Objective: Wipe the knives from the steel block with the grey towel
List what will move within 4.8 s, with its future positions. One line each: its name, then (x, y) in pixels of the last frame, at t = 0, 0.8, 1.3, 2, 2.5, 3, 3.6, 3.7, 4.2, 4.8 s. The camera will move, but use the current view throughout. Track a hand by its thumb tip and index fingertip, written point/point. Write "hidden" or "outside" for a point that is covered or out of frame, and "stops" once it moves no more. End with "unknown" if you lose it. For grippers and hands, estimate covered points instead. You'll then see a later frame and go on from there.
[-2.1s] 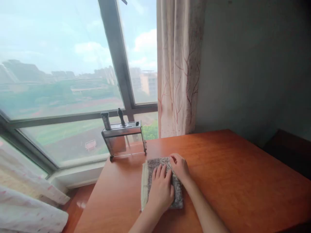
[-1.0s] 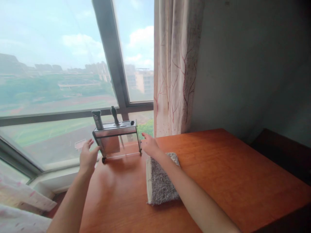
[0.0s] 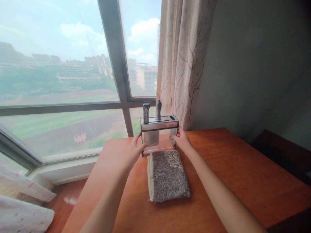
grey folded towel: (168, 176) (168, 176) (169, 175) (177, 177) (173, 172) (169, 172) (169, 178) (169, 178) (165, 175) (162, 171)
left hand: (145, 144)/(142, 132) (147, 159)/(145, 162) unknown
right hand: (174, 136)/(173, 126) (182, 155)/(182, 149) (171, 163)/(173, 150) (185, 167)/(176, 162) (182, 159)/(173, 156) (174, 163)/(168, 160) (173, 166)/(168, 162) (174, 165)/(168, 162) (175, 158)/(172, 155) (157, 118)/(158, 112)

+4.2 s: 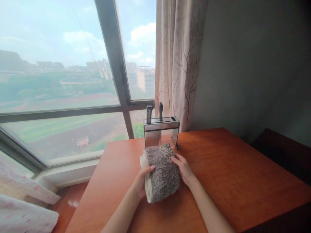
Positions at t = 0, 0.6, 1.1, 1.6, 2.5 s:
steel cleaver with dark handle: (152, 132) (152, 132) (151, 133) (152, 119) (155, 98)
right hand: (172, 157)/(170, 155) (154, 120)/(155, 114) (146, 117)/(149, 114) (148, 102)/(151, 102) (152, 71)/(156, 74)

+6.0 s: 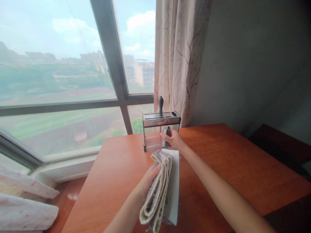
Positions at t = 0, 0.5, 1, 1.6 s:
steel cleaver with dark handle: (172, 176) (170, 181) (175, 177) (172, 183)
right hand: (160, 136)/(165, 137) (159, 139)/(161, 146) (169, 135)/(169, 140) (163, 139)/(163, 146)

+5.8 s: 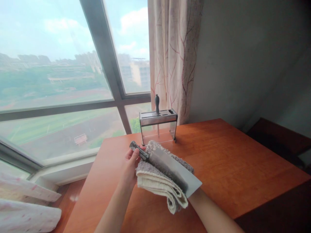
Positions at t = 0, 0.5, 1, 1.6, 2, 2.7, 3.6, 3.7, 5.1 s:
grey folded towel: hidden hidden (169, 168) (165, 176) (171, 172) (166, 176) (170, 166) (170, 166) (168, 157)
steel cleaver with dark handle: (168, 167) (152, 167) (156, 170) (145, 156) (155, 166) (149, 162) (157, 175) (156, 176) (156, 180)
left hand: (139, 150)/(142, 148) (130, 137)/(131, 140) (153, 134)/(151, 134) (129, 126)/(130, 128) (148, 131)/(148, 132) (140, 127)/(139, 129) (159, 135)/(160, 141) (155, 133)/(157, 139) (149, 131)/(153, 137)

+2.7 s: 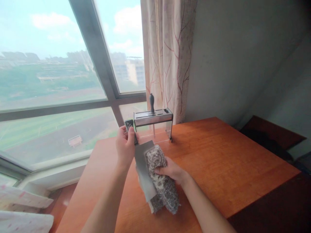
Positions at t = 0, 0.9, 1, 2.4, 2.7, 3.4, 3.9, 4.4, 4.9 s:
grey folded towel: (161, 178) (166, 167) (165, 167) (164, 158) (171, 161) (160, 165) (164, 167) (172, 172) (165, 181)
steel cleaver with dark handle: (143, 164) (152, 178) (151, 178) (151, 182) (149, 176) (151, 187) (150, 182) (153, 175) (147, 175)
left hand: (133, 128)/(133, 130) (154, 136)/(155, 142) (150, 134)/(152, 139) (144, 132)/(147, 138) (135, 130)/(140, 135) (145, 132)/(148, 139) (148, 133)/(151, 139) (138, 130)/(143, 136) (133, 129)/(138, 135)
right hand: (155, 174)/(152, 164) (159, 160)/(159, 150) (159, 161)/(158, 150) (164, 162)/(160, 146) (176, 144)/(167, 148) (156, 163)/(151, 155) (154, 160)/(153, 156) (167, 147)/(157, 152) (155, 166)/(153, 161)

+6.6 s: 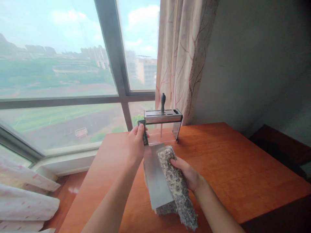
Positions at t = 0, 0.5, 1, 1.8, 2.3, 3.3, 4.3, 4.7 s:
grey folded towel: (174, 186) (176, 180) (171, 185) (167, 180) (171, 187) (184, 157) (181, 160) (179, 162)
steel cleaver with dark handle: (155, 168) (158, 170) (152, 171) (150, 170) (146, 155) (160, 141) (155, 145) (154, 145)
left hand: (143, 125)/(147, 131) (145, 126)/(150, 133) (141, 124)/(146, 130) (142, 125)/(147, 131) (121, 123)/(129, 126) (135, 135)/(139, 139) (131, 145)/(138, 147) (129, 144)/(137, 146)
right hand: (171, 161)/(165, 161) (173, 161)/(164, 152) (165, 169)/(161, 161) (159, 163)/(158, 156) (164, 168)/(164, 161) (194, 143)/(187, 141) (191, 142)/(179, 142) (188, 144)/(179, 145)

